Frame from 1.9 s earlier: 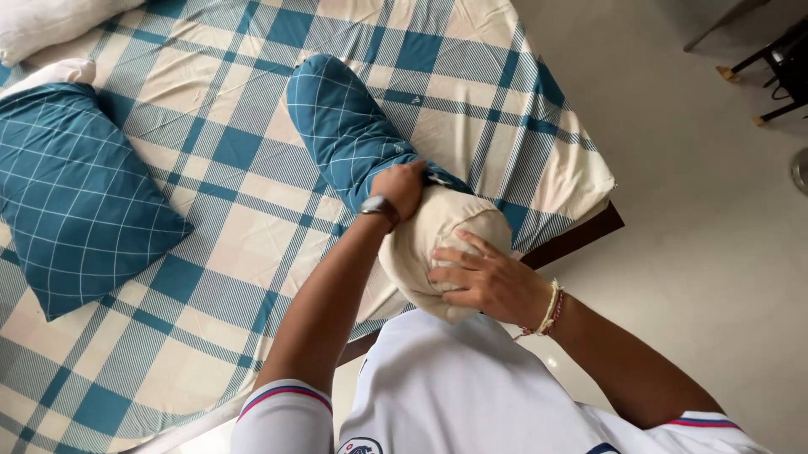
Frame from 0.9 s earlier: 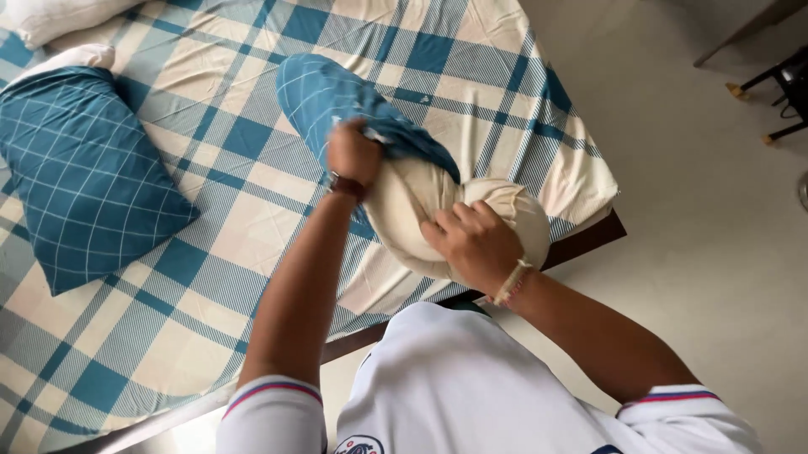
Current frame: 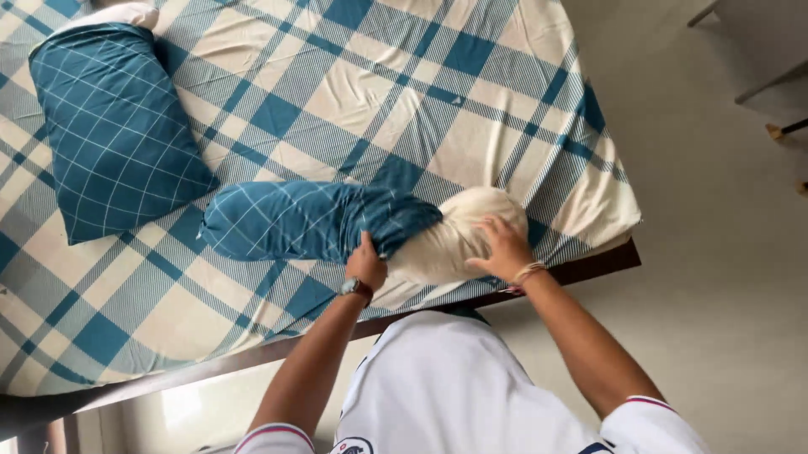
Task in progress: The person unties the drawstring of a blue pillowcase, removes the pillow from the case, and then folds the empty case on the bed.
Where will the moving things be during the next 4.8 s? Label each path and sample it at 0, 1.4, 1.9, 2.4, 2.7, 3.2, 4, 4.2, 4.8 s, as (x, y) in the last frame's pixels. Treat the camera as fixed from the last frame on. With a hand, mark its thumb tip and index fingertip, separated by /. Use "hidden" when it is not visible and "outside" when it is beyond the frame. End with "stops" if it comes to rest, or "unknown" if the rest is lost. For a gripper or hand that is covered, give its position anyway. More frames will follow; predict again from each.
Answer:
blue checked bolster pillowcase: (316, 222) (310, 213) (338, 244) (339, 249) (317, 240) (354, 214) (354, 230) (332, 223) (337, 227)
cream bolster pillow: (423, 242) (437, 212) (457, 244) (457, 254) (459, 239) (476, 214) (494, 231) (480, 221) (476, 236)
left hand: (380, 263)/(368, 235) (319, 223)/(323, 212) (425, 261)/(438, 241) (429, 244)/(436, 242) (365, 206)/(367, 207) (397, 251)/(391, 239) (418, 225)/(434, 228) (355, 197)/(369, 195) (397, 243)/(392, 239)
right hand: (469, 259)/(474, 224) (509, 228)/(499, 220) (434, 288)/(441, 230) (444, 282)/(451, 250) (468, 248)/(461, 241) (485, 266)/(495, 231) (449, 255)/(460, 241) (462, 245)/(471, 226) (428, 265)/(442, 232)

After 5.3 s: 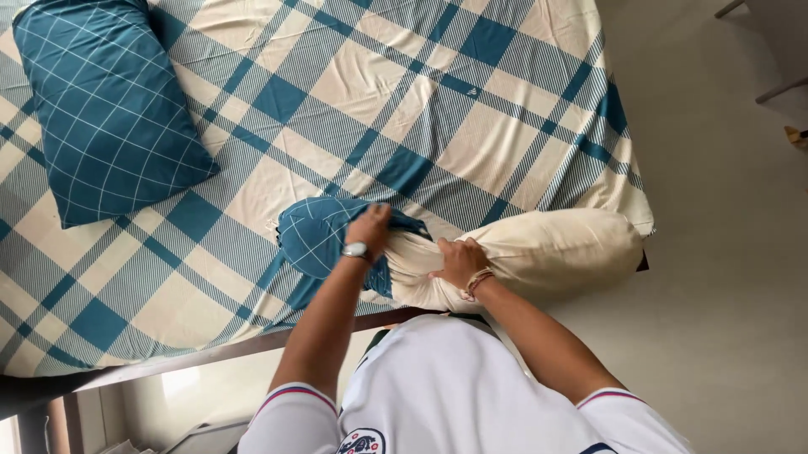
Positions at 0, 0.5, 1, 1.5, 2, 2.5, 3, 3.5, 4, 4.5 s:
blue checked bolster pillowcase: (331, 236) (325, 184) (336, 220) (342, 181) (321, 180) (340, 201) (271, 195) (269, 255) (305, 248) (343, 205)
cream bolster pillow: (486, 259) (481, 229) (490, 268) (468, 253) (456, 247) (469, 243) (436, 229) (456, 144) (447, 150) (447, 150)
left hand: (381, 227)/(389, 215) (327, 194)/(335, 169) (395, 229)/(402, 223) (322, 202)/(327, 198) (258, 206)/(257, 198) (324, 218)/(326, 192) (229, 216)/(236, 207) (232, 270)/(237, 246) (251, 257)/(255, 229) (289, 236)/(320, 223)
right hand: (432, 278)/(443, 253) (458, 239)/(459, 232) (419, 281)/(438, 228) (466, 262)/(450, 240) (460, 275)/(452, 279) (464, 248)/(449, 250) (468, 259)/(459, 260) (511, 164)/(495, 148) (350, 271)/(348, 234) (413, 146)/(401, 132)

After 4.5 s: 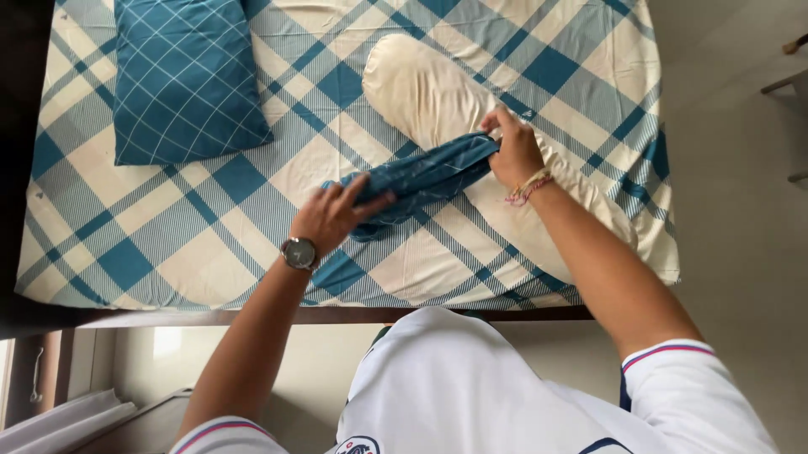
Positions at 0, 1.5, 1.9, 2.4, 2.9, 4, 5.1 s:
blue checked bolster pillowcase: (414, 185) (341, 202) (364, 210) (473, 269) (640, 379) outside outside
left hand: (356, 204)/(392, 196) (311, 268)/(317, 268) (362, 262)/(367, 256) (437, 338)/(450, 338) (634, 443)/(647, 442) outside outside
right hand: (490, 144)/(483, 128) (449, 238)/(463, 233) (496, 270)/(516, 266) (616, 328)/(597, 327) outside outside outside

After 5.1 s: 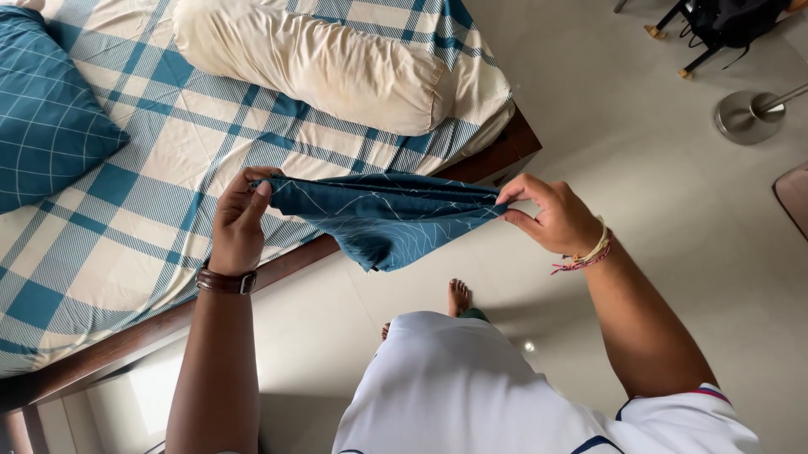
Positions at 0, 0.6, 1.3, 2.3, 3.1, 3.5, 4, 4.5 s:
blue checked bolster pillowcase: (385, 217) (402, 231) (446, 264) (409, 234) (401, 252) (402, 251) (403, 244) (429, 216)
left hand: (263, 181)/(277, 191) (323, 201)/(313, 199) (440, 231)/(448, 243) (426, 232)/(429, 241) (395, 274)/(401, 283) (359, 277)/(358, 271) (350, 267)/(354, 259) (395, 257)/(404, 228)
right hand: (503, 212)/(501, 201) (479, 216)/(488, 228) (471, 235)/(484, 241) (436, 245)/(440, 242) (422, 280)/(410, 270) (446, 248)/(454, 232) (467, 232)/(461, 205) (465, 212)/(466, 208)

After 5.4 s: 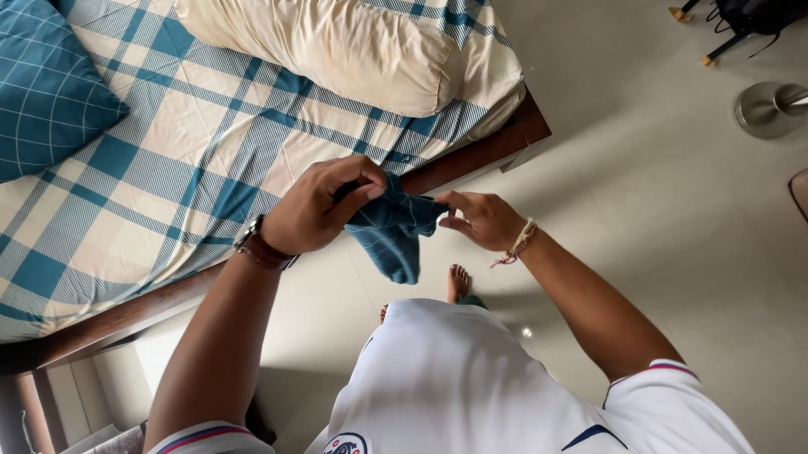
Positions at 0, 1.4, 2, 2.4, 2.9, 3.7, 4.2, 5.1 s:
blue checked bolster pillowcase: (389, 224) (409, 218) (396, 208) (387, 204) (401, 169) (473, 215) (483, 186) (251, 232)
left hand: (376, 185)/(389, 187) (366, 315)/(368, 317) (318, 203)/(302, 216) (297, 216)/(297, 207) (320, 177)/(342, 172) (386, 191)/(390, 192) (443, 187)/(460, 156) (111, 234)/(97, 199)
right hand: (440, 219)/(438, 203) (479, 302)/(484, 300) (471, 170)/(476, 166) (457, 183)/(471, 189) (520, 133)/(493, 115) (566, 199)/(542, 195) (509, 164)/(490, 157) (409, 238)/(417, 239)

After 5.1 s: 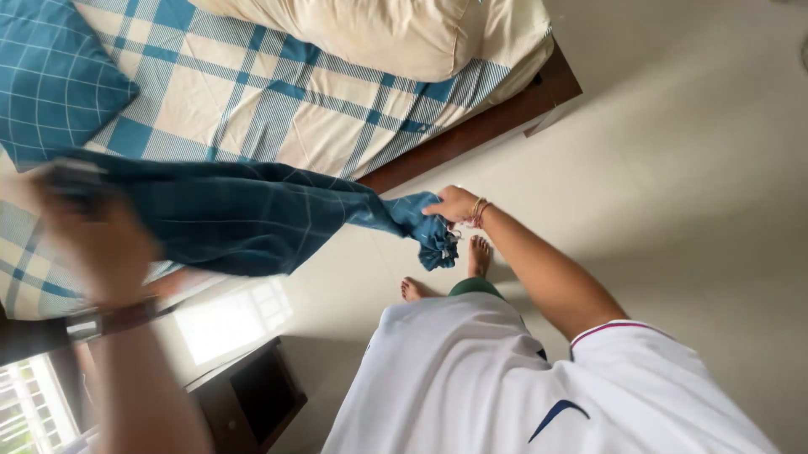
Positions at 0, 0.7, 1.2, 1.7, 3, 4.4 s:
blue checked bolster pillowcase: (259, 214) (404, 232) (432, 237) (404, 230) (399, 207) (434, 181)
left hand: (118, 222)/(99, 187) (385, 230)/(397, 216) (408, 219)/(425, 197) (367, 202)/(381, 186) (298, 203)/(291, 181) (342, 203)/(343, 195)
right hand: (423, 215)/(433, 215) (422, 224)/(422, 192) (460, 216)/(459, 213) (619, 138)/(613, 150) (505, 203)/(515, 189) (535, 139)/(556, 130)

